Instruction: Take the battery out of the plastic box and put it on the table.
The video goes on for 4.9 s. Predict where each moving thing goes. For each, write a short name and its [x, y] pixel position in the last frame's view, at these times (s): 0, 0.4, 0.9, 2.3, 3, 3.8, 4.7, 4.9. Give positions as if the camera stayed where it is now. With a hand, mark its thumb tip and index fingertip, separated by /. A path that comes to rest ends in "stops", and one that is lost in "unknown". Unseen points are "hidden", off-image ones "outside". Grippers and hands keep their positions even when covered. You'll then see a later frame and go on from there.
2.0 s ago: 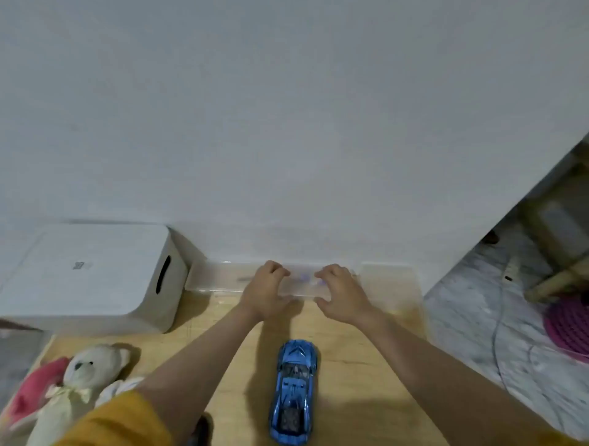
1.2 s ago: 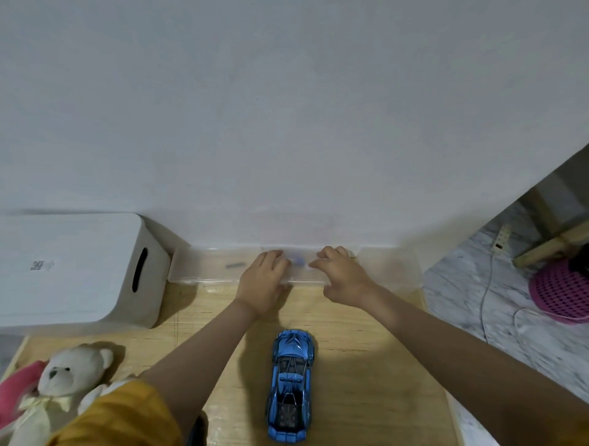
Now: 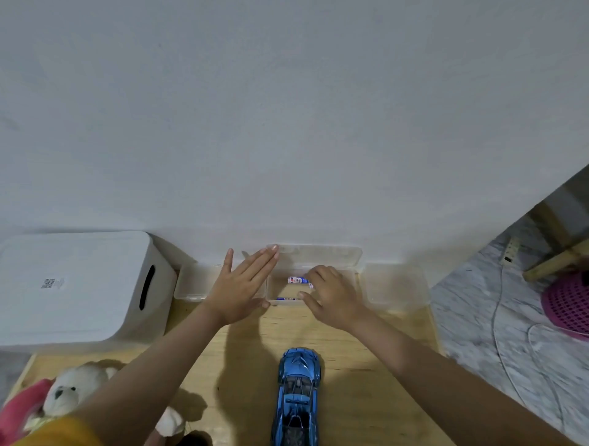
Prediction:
bunch of three blue and white batteries: [299, 282] [285, 295] [282, 298] [333, 337] [346, 341] [344, 336] stops
right hand: [301, 292]/[305, 281] [288, 290]/[287, 290] [287, 291]/[285, 299] [338, 340]/[340, 324] [368, 358]/[365, 327] [346, 359]/[337, 354] [333, 344]/[340, 314] [335, 346]/[344, 315]

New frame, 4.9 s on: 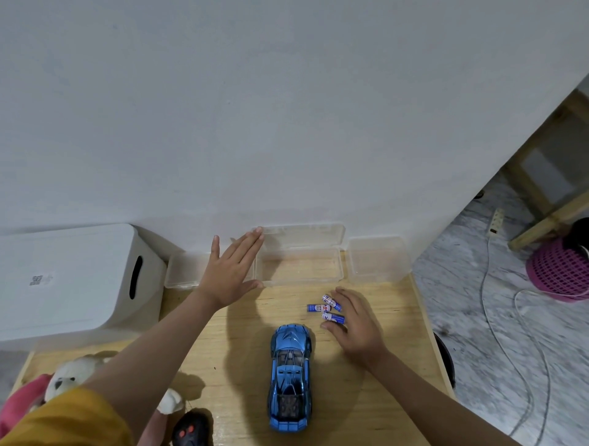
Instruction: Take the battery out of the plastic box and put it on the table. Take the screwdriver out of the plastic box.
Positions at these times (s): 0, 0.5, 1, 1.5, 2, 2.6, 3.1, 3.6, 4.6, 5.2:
clear plastic box with hinged lid: [189, 269] [189, 269] [189, 269] [189, 269] [189, 269] [177, 272] [182, 272] [188, 273] [190, 270] [196, 265]
left hand: [262, 289]/[260, 234] [259, 287]/[260, 247] [276, 288]/[277, 276] [274, 288]/[277, 280] [213, 288]/[206, 256] [196, 288]/[197, 262] [188, 290]/[198, 266] [209, 284]/[202, 268] [207, 274]/[190, 253] [199, 280]/[172, 245]
right hand: [323, 319]/[330, 290] [322, 246]/[324, 230] [324, 282]/[314, 272] [328, 286]/[315, 273] [251, 286]/[246, 268] [250, 284]/[231, 271] [239, 279]/[235, 275] [236, 280]/[233, 273] [230, 262]/[230, 250] [229, 242]/[241, 230]

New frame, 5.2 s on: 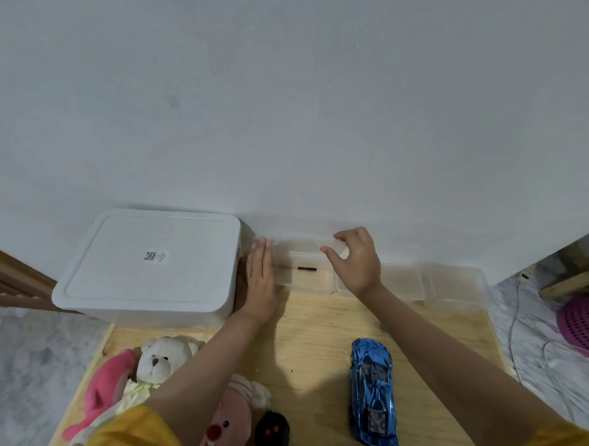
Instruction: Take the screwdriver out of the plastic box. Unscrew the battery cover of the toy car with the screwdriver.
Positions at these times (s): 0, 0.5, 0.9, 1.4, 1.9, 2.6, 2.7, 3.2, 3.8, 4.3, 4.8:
small black screwdriver: [302, 269] [301, 268] [300, 269] [297, 274] [324, 279] [389, 332] [403, 342] [443, 385] [436, 380] [451, 382] [464, 393]
blue toy car: [373, 391] [373, 391] [373, 391] [373, 391] [373, 391] [373, 391] [373, 391] [376, 374] [438, 403] [440, 399] [445, 402]
left hand: [281, 280]/[265, 241] [281, 288]/[268, 236] [277, 289]/[267, 237] [284, 290]/[270, 237] [283, 292]/[278, 239] [340, 326]/[313, 280] [359, 342]/[331, 295] [391, 400]/[393, 355] [444, 404]/[444, 364] [432, 406]/[438, 360] [449, 415]/[432, 372]
right hand: [324, 247]/[335, 238] [316, 269]/[312, 271] [314, 269]/[315, 273] [309, 272]/[309, 277] [334, 282]/[330, 279] [393, 348]/[391, 342] [409, 358]/[409, 353] [454, 400]/[454, 398] [448, 398]/[444, 405] [465, 399]/[467, 406] [480, 413]/[490, 422]

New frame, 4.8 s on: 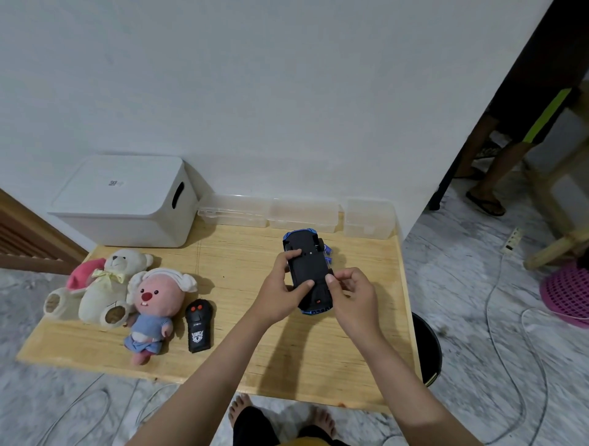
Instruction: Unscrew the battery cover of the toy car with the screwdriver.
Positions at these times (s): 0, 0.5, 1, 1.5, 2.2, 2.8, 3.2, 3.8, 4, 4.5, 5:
small black screwdriver: [331, 271] [330, 262] [340, 248] [337, 253] [324, 242] [328, 242] [319, 245] [321, 249] [321, 247] [317, 244] [314, 245]
left hand: [311, 281]/[302, 252] [310, 281]/[304, 255] [316, 279]/[305, 252] [317, 281]/[305, 253] [314, 287]/[302, 260] [315, 282]/[303, 254] [304, 279]/[291, 252] [307, 281]/[294, 255] [305, 280]/[293, 253] [304, 281]/[291, 257] [302, 283]/[290, 258]
right hand: [329, 275]/[332, 278] [337, 263]/[335, 258] [347, 246]/[344, 245] [342, 250]/[338, 246] [321, 245]/[330, 234] [328, 242]/[336, 236] [324, 247]/[329, 238] [319, 248]/[328, 244] [325, 246]/[333, 239] [318, 245]/[323, 235] [315, 247]/[319, 237]

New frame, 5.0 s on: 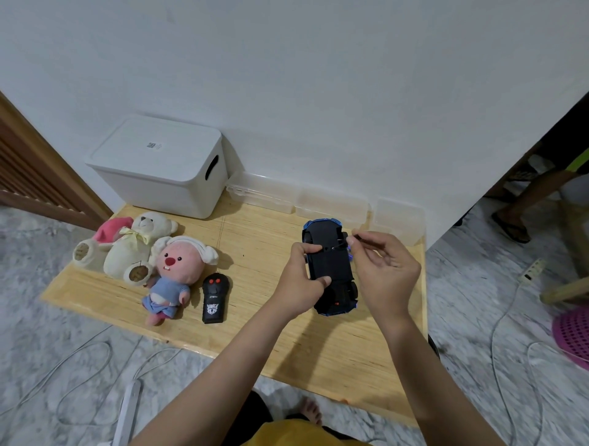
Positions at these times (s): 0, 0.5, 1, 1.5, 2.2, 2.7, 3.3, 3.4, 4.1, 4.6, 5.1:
small black screwdriver: [351, 239] [350, 242] [351, 241] [352, 237] [349, 240] [358, 235] [367, 292] stops
blue toy car: [329, 267] [327, 267] [328, 267] [329, 268] [326, 269] [329, 269] [317, 285] [318, 287] [317, 288] [324, 291] [323, 294]
black battery cover: [329, 265] [327, 265] [329, 265] [329, 266] [326, 267] [329, 266] [318, 282] [319, 283] [319, 285] [327, 287] [327, 291]
left hand: [327, 275]/[320, 248] [325, 276]/[316, 249] [326, 276]/[318, 249] [326, 276]/[317, 251] [324, 279]/[315, 251] [326, 278]/[318, 252] [315, 293]/[308, 268] [315, 295]/[308, 270] [315, 297]/[308, 272] [322, 300]/[316, 275] [320, 308]/[320, 274]
right hand: [351, 241]/[358, 232] [351, 243]/[356, 233] [352, 243]/[356, 231] [351, 238]/[357, 224] [347, 241]/[354, 230] [364, 239]/[372, 237] [373, 300]/[370, 296] [372, 304]/[369, 301] [365, 296]/[373, 293] [337, 282]/[336, 269] [336, 283]/[337, 279]

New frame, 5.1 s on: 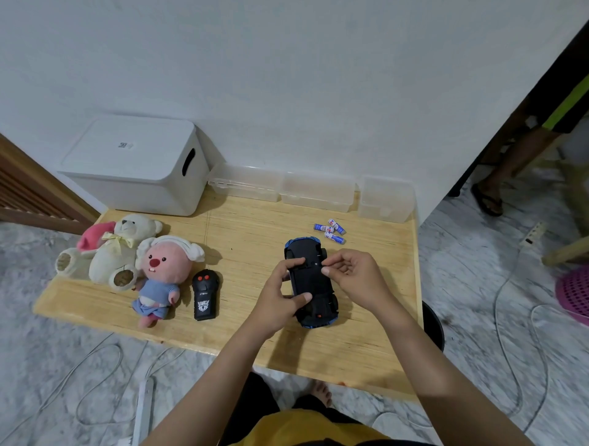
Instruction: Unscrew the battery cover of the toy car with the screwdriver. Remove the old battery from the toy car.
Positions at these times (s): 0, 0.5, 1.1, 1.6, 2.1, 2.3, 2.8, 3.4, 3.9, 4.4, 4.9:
blue toy car: [310, 281] [298, 279] [301, 287] [315, 284] [314, 283] [313, 283] [315, 284] [311, 278] [307, 275] [309, 278] [314, 285]
black battery cover: [311, 279] [356, 301] [362, 319] [350, 326] stops
blue and white AA battery: hidden [296, 271] [300, 279] [314, 275] [314, 275] [315, 274] [355, 277] [348, 290] [345, 288] [343, 282] [349, 293]
blue and white AA battery: hidden [301, 287] [303, 296] [318, 293] [317, 294] [317, 293] [319, 292] [320, 289] [315, 286] [318, 280] [345, 285]
left hand: [309, 295]/[305, 261] [297, 294]/[293, 259] [299, 302]/[297, 267] [315, 303]/[311, 263] [317, 303]/[312, 264] [315, 303]/[310, 263] [316, 303]/[310, 264] [319, 304]/[307, 261] [314, 301]/[302, 259] [316, 305]/[305, 262] [312, 307]/[311, 260]
right hand: [322, 269]/[322, 264] [371, 294]/[370, 291] [374, 309]/[376, 308] [337, 285]/[331, 276] [329, 281]/[328, 270] [323, 273]/[328, 269] [353, 279]/[341, 268] [340, 286]/[331, 278] [327, 278]/[325, 275] [316, 272]/[327, 272] [325, 256]/[332, 274]

